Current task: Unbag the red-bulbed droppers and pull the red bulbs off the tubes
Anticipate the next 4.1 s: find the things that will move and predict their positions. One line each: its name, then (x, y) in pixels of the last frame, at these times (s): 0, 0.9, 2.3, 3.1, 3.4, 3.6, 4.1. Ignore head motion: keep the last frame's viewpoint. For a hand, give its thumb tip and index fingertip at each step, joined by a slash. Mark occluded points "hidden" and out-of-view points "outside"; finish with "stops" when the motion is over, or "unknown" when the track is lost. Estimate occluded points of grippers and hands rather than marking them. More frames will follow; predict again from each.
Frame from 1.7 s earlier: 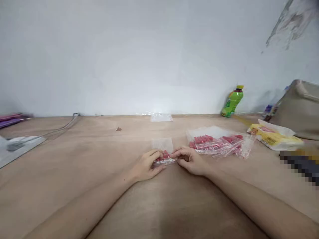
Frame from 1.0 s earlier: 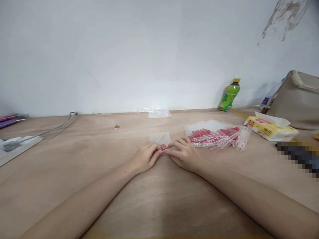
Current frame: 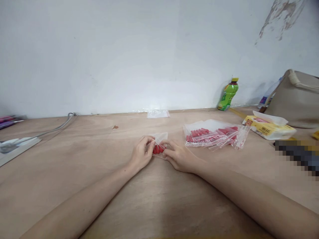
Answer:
clear zip bag: (159, 145) (159, 150) (147, 141) stops
few red-bulbed droppers: hidden hidden (174, 136) (170, 141) (170, 140) stops
left hand: (154, 142)/(155, 145) (160, 156)/(161, 145) (149, 147)/(144, 144) (151, 151)/(151, 143) stops
right hand: (165, 157)/(165, 157) (170, 149)/(168, 147) (176, 139)/(172, 136) (169, 146)/(167, 138) (167, 143)/(163, 133) (166, 143)/(164, 132) (161, 144)/(163, 144)

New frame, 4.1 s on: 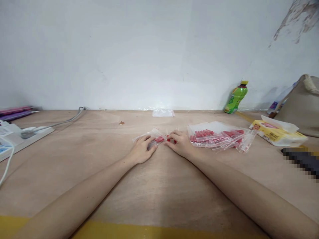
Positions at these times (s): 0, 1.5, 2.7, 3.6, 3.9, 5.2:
clear zip bag: (153, 137) (149, 139) (144, 142) (125, 139) (110, 134) (99, 137)
clear zip bag: hidden hidden hidden hidden (198, 133) (151, 139)
few red-bulbed droppers: (159, 139) (159, 141) (172, 123) (167, 132) (165, 128) (165, 128)
left hand: (157, 146)/(156, 138) (151, 146)/(157, 139) (146, 138)/(142, 139) (127, 138)/(127, 136) (113, 137)/(111, 133) (128, 140)/(130, 129)
right hand: (165, 141)/(167, 141) (158, 147)/(157, 144) (173, 128)/(168, 124) (173, 134)/(173, 133) (195, 140)/(193, 131) (154, 144)/(148, 146)

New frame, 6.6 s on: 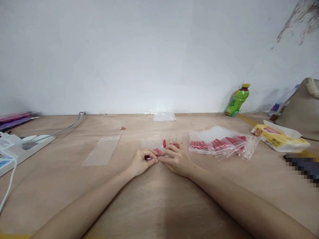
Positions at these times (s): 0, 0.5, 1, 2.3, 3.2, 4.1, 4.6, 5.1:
clear zip bag: (152, 147) (151, 147) (151, 151) (150, 160) (151, 157) (152, 160) (149, 158) (149, 158)
red-bulbed dropper: hidden hidden hidden (156, 155) (184, 129) (175, 140) stops
bunch of red-bulbed droppers: hidden hidden hidden hidden (151, 159) (153, 163) (156, 160) (159, 161)
left hand: (158, 160)/(157, 160) (157, 158)/(159, 161) (149, 148)/(150, 150) (150, 167)/(153, 151) (149, 164)/(152, 151) (150, 168)/(155, 153) (150, 165)/(154, 151) (151, 166)/(154, 150)
right hand: (162, 159)/(159, 160) (160, 158)/(159, 160) (161, 164)/(158, 166) (157, 157)/(153, 155) (187, 132)/(182, 129) (161, 164)/(158, 160) (154, 169)/(156, 161) (161, 167)/(159, 161)

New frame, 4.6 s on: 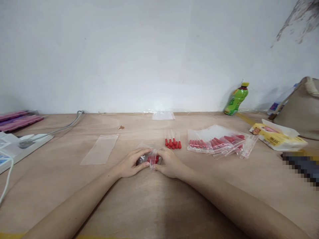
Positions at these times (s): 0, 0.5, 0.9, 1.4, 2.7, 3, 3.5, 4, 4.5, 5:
clear zip bag: (148, 157) (147, 157) (148, 158) (149, 156) (131, 151) (132, 154) (133, 159) (139, 156) stops
bunch of red-bulbed droppers: (154, 159) (157, 160) (160, 159) (164, 152) (162, 138) (159, 140) (164, 140) stops
red-bulbed dropper: hidden hidden hidden hidden hidden hidden (148, 129) (153, 120) (158, 121) (154, 142)
left hand: (148, 164)/(153, 151) (149, 164)/(152, 149) (149, 165)/(152, 150) (148, 164)/(150, 149) (143, 153)/(142, 143) (140, 148)/(140, 144) (140, 145)/(139, 139) (153, 124)/(155, 122) (160, 125)/(159, 122) (156, 136)/(154, 132)
right hand: (153, 168)/(154, 160) (159, 166)/(158, 160) (158, 166)/(157, 159) (164, 157)/(162, 151) (158, 147)/(158, 146) (156, 148)/(157, 144) (147, 166)/(146, 160) (148, 167)/(145, 159) (150, 162)/(148, 157) (162, 143)/(163, 143)

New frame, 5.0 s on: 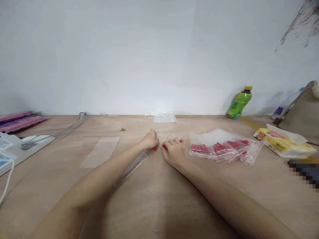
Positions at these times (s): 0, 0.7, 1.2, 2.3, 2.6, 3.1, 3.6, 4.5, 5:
clear zip bag: (136, 164) (128, 163) hidden (101, 151) (98, 157) stops
clear zip bag: (201, 145) (201, 145) (201, 145) (200, 143) (207, 151) (168, 173) (165, 168) (164, 172) (164, 171)
left hand: (157, 139)/(156, 135) (130, 149)/(132, 148) unknown
right hand: (163, 146)/(164, 147) (147, 174)/(144, 162) (151, 172)/(149, 165) (202, 149)/(196, 149) (205, 151)/(197, 146) (161, 163)/(161, 159) (162, 166)/(162, 157) (159, 160)/(156, 164) (161, 160)/(157, 163)

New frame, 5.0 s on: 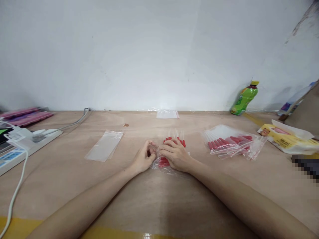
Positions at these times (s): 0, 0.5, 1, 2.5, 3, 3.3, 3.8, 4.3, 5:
bunch of red-bulbed droppers: hidden (165, 160) (166, 159) (161, 157) (158, 156) (136, 141) (155, 135) (159, 139) (159, 139)
left hand: (157, 155)/(156, 147) (156, 155)/(163, 154) (162, 156)/(167, 154) (157, 159)/(165, 153) (159, 160)/(163, 154) (136, 142)/(138, 141) (153, 137)/(155, 136) (158, 145)/(159, 137) (163, 162)/(166, 154)
right hand: (164, 154)/(160, 156) (173, 156)/(172, 154) (176, 163)/(177, 157) (177, 161)/(177, 157) (178, 160)/(177, 157) (178, 161)/(177, 157) (177, 164)/(175, 159) (177, 164)/(174, 158) (177, 164)/(174, 154)

